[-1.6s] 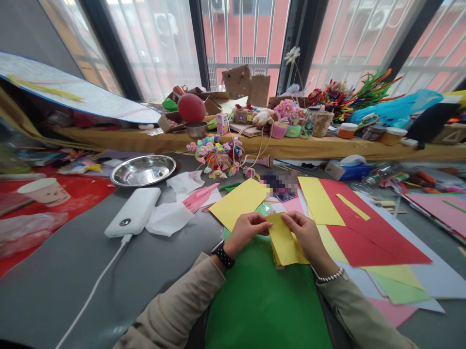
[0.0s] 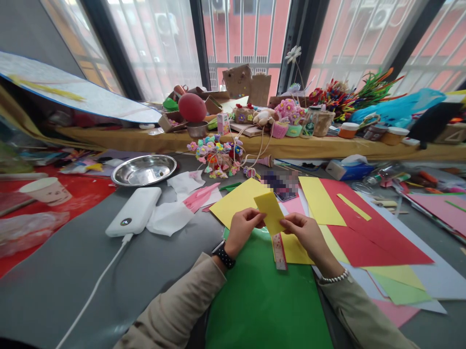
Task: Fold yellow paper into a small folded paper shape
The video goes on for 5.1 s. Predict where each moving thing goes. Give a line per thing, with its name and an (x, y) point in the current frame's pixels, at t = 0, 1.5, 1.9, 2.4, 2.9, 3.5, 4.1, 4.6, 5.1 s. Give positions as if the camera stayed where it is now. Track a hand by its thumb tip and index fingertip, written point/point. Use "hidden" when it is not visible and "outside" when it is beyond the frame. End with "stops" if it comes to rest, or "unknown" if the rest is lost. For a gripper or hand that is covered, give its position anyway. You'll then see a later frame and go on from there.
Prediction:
small folded yellow paper: (271, 212) (283, 229) (281, 232) (278, 235) (276, 236) (277, 235) (277, 237) (277, 234) (277, 239)
left hand: (267, 214)/(266, 217) (277, 227)/(274, 231) (271, 218)/(267, 224) (275, 226)/(271, 228) (275, 225)/(271, 229) (271, 219)/(270, 228) (275, 228)/(270, 235) (273, 225)/(269, 232) (275, 228)/(275, 231)
right hand: (281, 220)/(280, 223) (287, 215)/(285, 216) (283, 219)/(282, 223) (282, 224)/(280, 228) (280, 227)/(277, 229) (282, 223)/(280, 227) (288, 225)/(286, 230) (296, 215)/(292, 216) (283, 225)/(281, 228)

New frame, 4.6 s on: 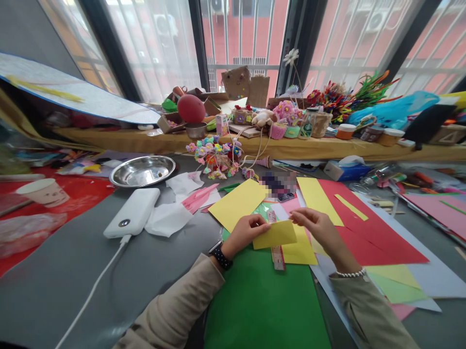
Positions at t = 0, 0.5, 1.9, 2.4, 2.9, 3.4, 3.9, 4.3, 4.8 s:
small folded yellow paper: (275, 235) (276, 239) (275, 238) (275, 239) (284, 229) (290, 214) (272, 211) (274, 217) (276, 216)
left hand: (272, 226)/(267, 233) (273, 228)/(274, 232) (273, 226)/(273, 232) (273, 226)/(273, 233) (270, 218)/(268, 228) (269, 217)/(272, 222) (271, 219)/(271, 225) (271, 222)/(270, 231) (273, 227)/(272, 232)
right hand: (293, 216)/(290, 217) (281, 225)/(280, 228) (288, 224)/(286, 227) (284, 223)/(284, 228) (295, 216)/(294, 221) (307, 208)/(304, 211) (284, 222)/(284, 225) (282, 222)/(284, 228) (284, 222)/(287, 231)

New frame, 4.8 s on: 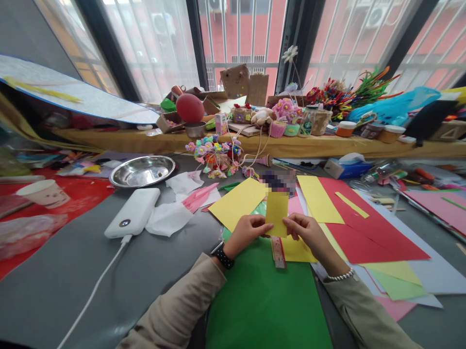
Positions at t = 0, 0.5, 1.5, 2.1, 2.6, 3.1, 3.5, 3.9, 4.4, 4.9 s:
small folded yellow paper: (277, 214) (279, 214) (283, 209) (275, 212) (268, 207) (275, 212) (276, 214) (280, 212) (283, 208) (283, 209)
left hand: (273, 226)/(273, 230) (274, 226)/(273, 233) (271, 220)/(269, 230) (274, 223)/(272, 232) (270, 217)/(268, 228) (270, 217)/(266, 225) (274, 224)/(274, 233) (269, 217)/(271, 225) (264, 213)/(269, 217) (261, 210)/(265, 215)
right hand: (284, 220)/(288, 229) (286, 218)/(289, 223) (285, 221)/(284, 228) (283, 223)/(283, 229) (301, 209)/(299, 211) (283, 224)/(281, 226) (279, 227)/(277, 232) (283, 224)/(283, 230) (287, 219)/(288, 225) (286, 220)/(288, 226)

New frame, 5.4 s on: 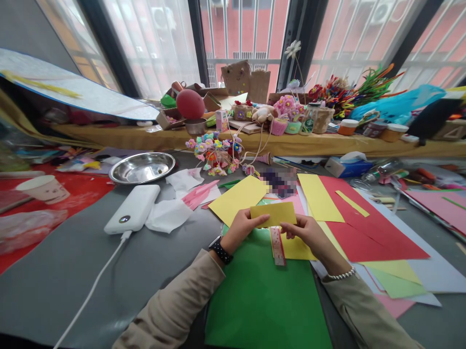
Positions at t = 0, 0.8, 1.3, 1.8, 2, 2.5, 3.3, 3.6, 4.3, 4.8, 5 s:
small folded yellow paper: (273, 214) (271, 214) (267, 211) (279, 209) (284, 206) stops
left hand: (271, 218)/(270, 215) (272, 221)/(270, 223) (270, 218)/(268, 217) (271, 217)/(270, 222) (271, 215)/(269, 222) (275, 224)/(273, 229) stops
right hand: (281, 225)/(281, 228) (284, 220)/(284, 223) (299, 209)/(298, 210) (289, 214)/(290, 222) (295, 210)/(295, 217) (278, 222)/(281, 229) (280, 219)/(282, 228) (302, 207)/(299, 212) (295, 211)/(294, 219) (289, 213)/(290, 222) (279, 221)/(281, 228)

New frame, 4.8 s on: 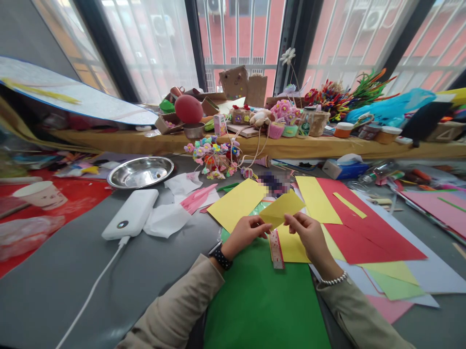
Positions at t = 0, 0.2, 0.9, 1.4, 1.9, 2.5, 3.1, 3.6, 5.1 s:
small folded yellow paper: (282, 209) (285, 209) (286, 210) (283, 208) (281, 207) (285, 208) (282, 206) (274, 213) (264, 209)
left hand: (273, 226)/(270, 232) (273, 225)/(269, 231) (274, 226)/(268, 233) (272, 225)/(268, 231) (272, 224)/(266, 231) (272, 224)/(269, 232) (268, 219)/(268, 226) stops
right hand: (287, 216)/(287, 225) (277, 224)/(279, 231) (275, 228)/(274, 231) (283, 221)/(285, 227) (302, 210)/(300, 212) (314, 204)/(305, 204) (295, 213)/(296, 217) (279, 228)/(278, 229) (278, 227)/(278, 230)

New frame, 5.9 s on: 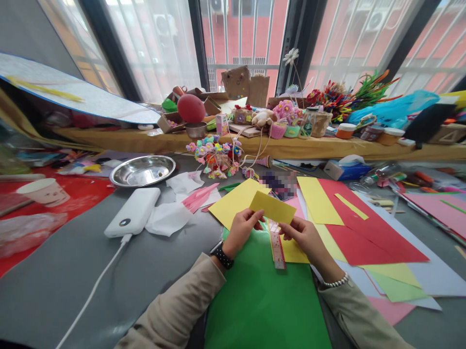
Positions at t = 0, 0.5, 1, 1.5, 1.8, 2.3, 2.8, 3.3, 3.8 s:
small folded yellow paper: (273, 208) (284, 200) (266, 209) (272, 212) (275, 210) (274, 210) (272, 210) (263, 203) (273, 209)
left hand: (265, 212)/(265, 222) (260, 210)/(265, 217) (267, 215)/(269, 230) (270, 219)/(270, 231) (255, 206)/(259, 218) (272, 219)/(272, 227) (272, 220)/(272, 228) (267, 214)/(266, 224) (266, 213)/(265, 221)
right hand: (280, 224)/(280, 228) (291, 216)/(289, 220) (282, 224)/(281, 227) (281, 223)/(281, 228) (283, 220)/(286, 228) (284, 222)/(283, 226) (279, 226)/(278, 228) (281, 224)/(283, 224) (281, 227)/(280, 228)

